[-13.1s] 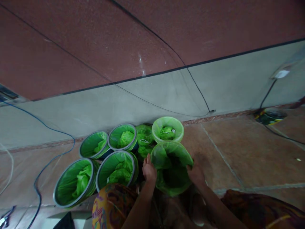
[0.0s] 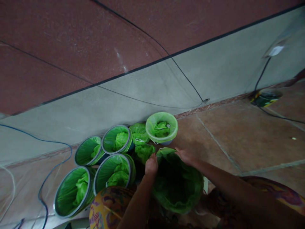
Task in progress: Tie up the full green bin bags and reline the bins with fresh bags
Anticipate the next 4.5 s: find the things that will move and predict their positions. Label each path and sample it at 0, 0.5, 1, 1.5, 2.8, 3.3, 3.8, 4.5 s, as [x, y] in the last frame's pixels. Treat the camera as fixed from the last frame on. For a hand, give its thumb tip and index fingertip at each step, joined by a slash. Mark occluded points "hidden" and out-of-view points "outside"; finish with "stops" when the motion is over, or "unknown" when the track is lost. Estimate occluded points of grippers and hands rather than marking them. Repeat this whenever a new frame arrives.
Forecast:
bin lined with green bag: [177, 181] [174, 173] [174, 174] [175, 170] [177, 170] [180, 173] stops
left hand: [157, 157]/[156, 154] [163, 152]/[160, 142] [151, 153]/[151, 151] [152, 156]/[151, 150] [155, 156]/[149, 147] [162, 146]/[163, 145] [162, 149]/[163, 148] [155, 160]/[154, 157]

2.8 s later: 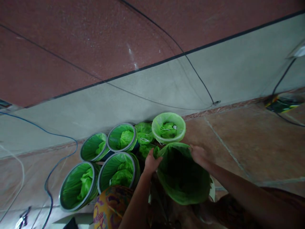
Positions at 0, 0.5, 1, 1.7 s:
left hand: [161, 158]/[154, 148] [169, 148]/[170, 146] [168, 151]/[169, 150] [160, 162]/[159, 159]
right hand: [191, 149]/[191, 153] [178, 145]/[176, 144] [180, 149]/[179, 150] [178, 148]/[176, 148]

